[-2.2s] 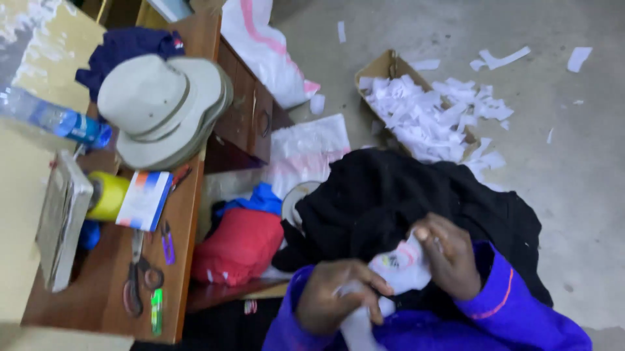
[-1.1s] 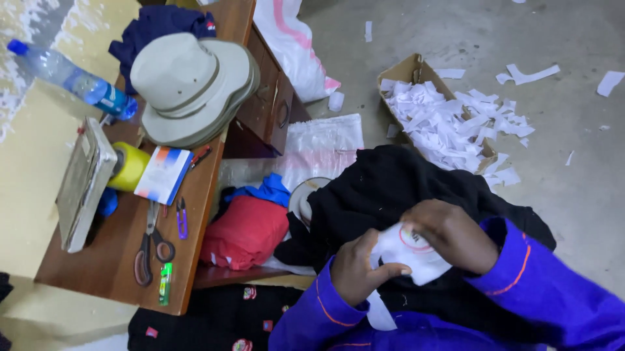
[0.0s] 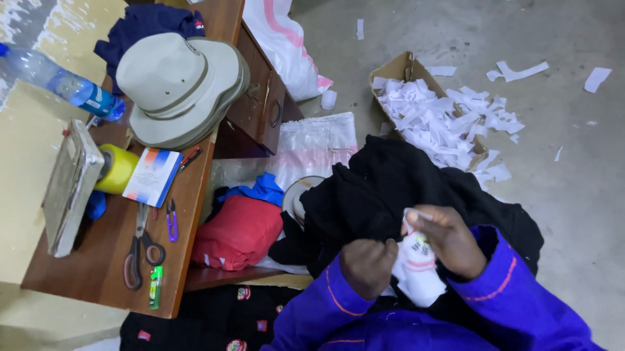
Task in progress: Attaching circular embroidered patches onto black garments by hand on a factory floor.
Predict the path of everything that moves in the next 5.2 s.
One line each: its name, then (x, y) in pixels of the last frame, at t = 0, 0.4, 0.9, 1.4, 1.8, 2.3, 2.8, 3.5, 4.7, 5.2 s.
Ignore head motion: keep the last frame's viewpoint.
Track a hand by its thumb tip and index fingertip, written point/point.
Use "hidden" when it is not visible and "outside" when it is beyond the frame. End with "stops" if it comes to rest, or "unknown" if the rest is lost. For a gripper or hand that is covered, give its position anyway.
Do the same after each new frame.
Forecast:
black garment with round patch: (400, 195) (402, 209) (400, 197) (397, 190) (403, 192) (416, 212) (418, 192) (434, 196) (427, 198) (371, 215)
white embroidery backing sheet: (418, 268) (439, 244) (407, 270) (408, 273) (408, 280) (362, 307) (406, 256) (342, 227) (382, 244) (383, 258)
left hand: (395, 253)/(396, 248) (368, 286)/(364, 287) (391, 259)/(383, 252) (388, 277)/(402, 266) (404, 264)/(409, 265) (358, 285)/(365, 286) (402, 261)/(400, 258) (331, 229)/(330, 215) (365, 270)/(382, 255) (386, 276)/(392, 254)
right hand: (412, 224)/(411, 240) (452, 199)/(451, 202) (419, 209)/(415, 212) (416, 239)/(413, 229) (408, 244)/(406, 247) (480, 230)/(477, 232) (422, 249)/(416, 252) (424, 254)/(418, 254) (396, 281)/(404, 278) (412, 283)/(410, 279)

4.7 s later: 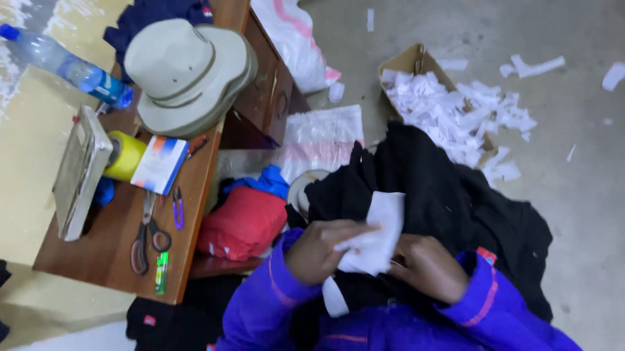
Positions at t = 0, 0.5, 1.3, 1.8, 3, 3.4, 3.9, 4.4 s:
black garment with round patch: (410, 190) (358, 208) (293, 241) (300, 236) stops
black garment with round patch: hidden hidden (412, 223) (413, 218) (460, 207) (461, 219) (460, 220) (456, 226)
white embroidery backing sheet: (376, 239) (377, 253) (288, 272) (359, 299) (373, 296) (399, 298) hidden hidden
white embroidery backing sheet: hidden hidden hidden hidden hidden hidden (452, 300) (397, 285)
left hand: (360, 265)/(376, 250) (381, 270)/(385, 248) (284, 266)/(279, 269) (376, 265)/(385, 246) (392, 274)/(389, 257) (410, 273)/(407, 257) (421, 322)/(413, 314) (364, 232)/(371, 231)
right hand: (392, 276)/(401, 272) (407, 276)/(405, 273) (445, 241)/(458, 219) (439, 223)/(437, 221) (408, 262)/(393, 247) (453, 271)/(450, 259) (431, 313)/(427, 304) (425, 286)/(421, 283)

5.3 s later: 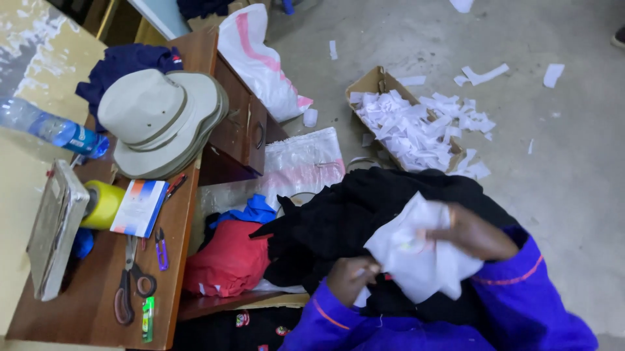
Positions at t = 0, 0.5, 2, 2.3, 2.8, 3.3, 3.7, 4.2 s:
black garment with round patch: (420, 214) (412, 207) (416, 212) (415, 216) (417, 216) (409, 223) (420, 214) (404, 216)
white embroidery backing sheet: (420, 249) (396, 259) (408, 288) (405, 286) (411, 291) (429, 279) (397, 288) (426, 307)
left hand: (376, 268)/(380, 265) (376, 252)/(370, 253) (331, 233)/(335, 232) (356, 266)/(356, 248) (398, 280)/(399, 270) (397, 293)/(397, 292) (381, 266)/(380, 263) (400, 313)/(398, 311)
right hand: (422, 237)/(413, 227) (412, 262)/(413, 233) (438, 271)/(426, 276) (422, 258)/(415, 254) (421, 288)/(409, 269) (457, 194)/(451, 189) (393, 270)/(383, 244) (429, 198)/(427, 200)

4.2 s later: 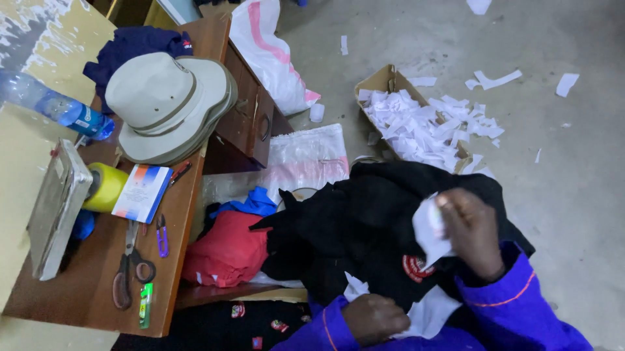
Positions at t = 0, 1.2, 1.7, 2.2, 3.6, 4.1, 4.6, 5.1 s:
black garment with round patch: (410, 219) (424, 220) (421, 216) (430, 216) (421, 219) stops
white embroidery backing sheet: (428, 312) (386, 331) (409, 296) (387, 300) (377, 281) (392, 305) (393, 296) (391, 302)
left hand: (400, 316)/(399, 314) (401, 317)/(389, 301) (419, 261)/(425, 255) (394, 266)/(390, 257) (402, 276)/(397, 255) (383, 273)/(379, 270) (395, 254)/(388, 230) (411, 270)/(395, 260)
right hand: (438, 203)/(435, 205) (409, 217)/(409, 226) (400, 221)/(407, 235) (430, 252)/(414, 231) (410, 255)/(396, 245) (428, 236)/(420, 232) (424, 262)/(415, 256) (417, 250)/(420, 256)

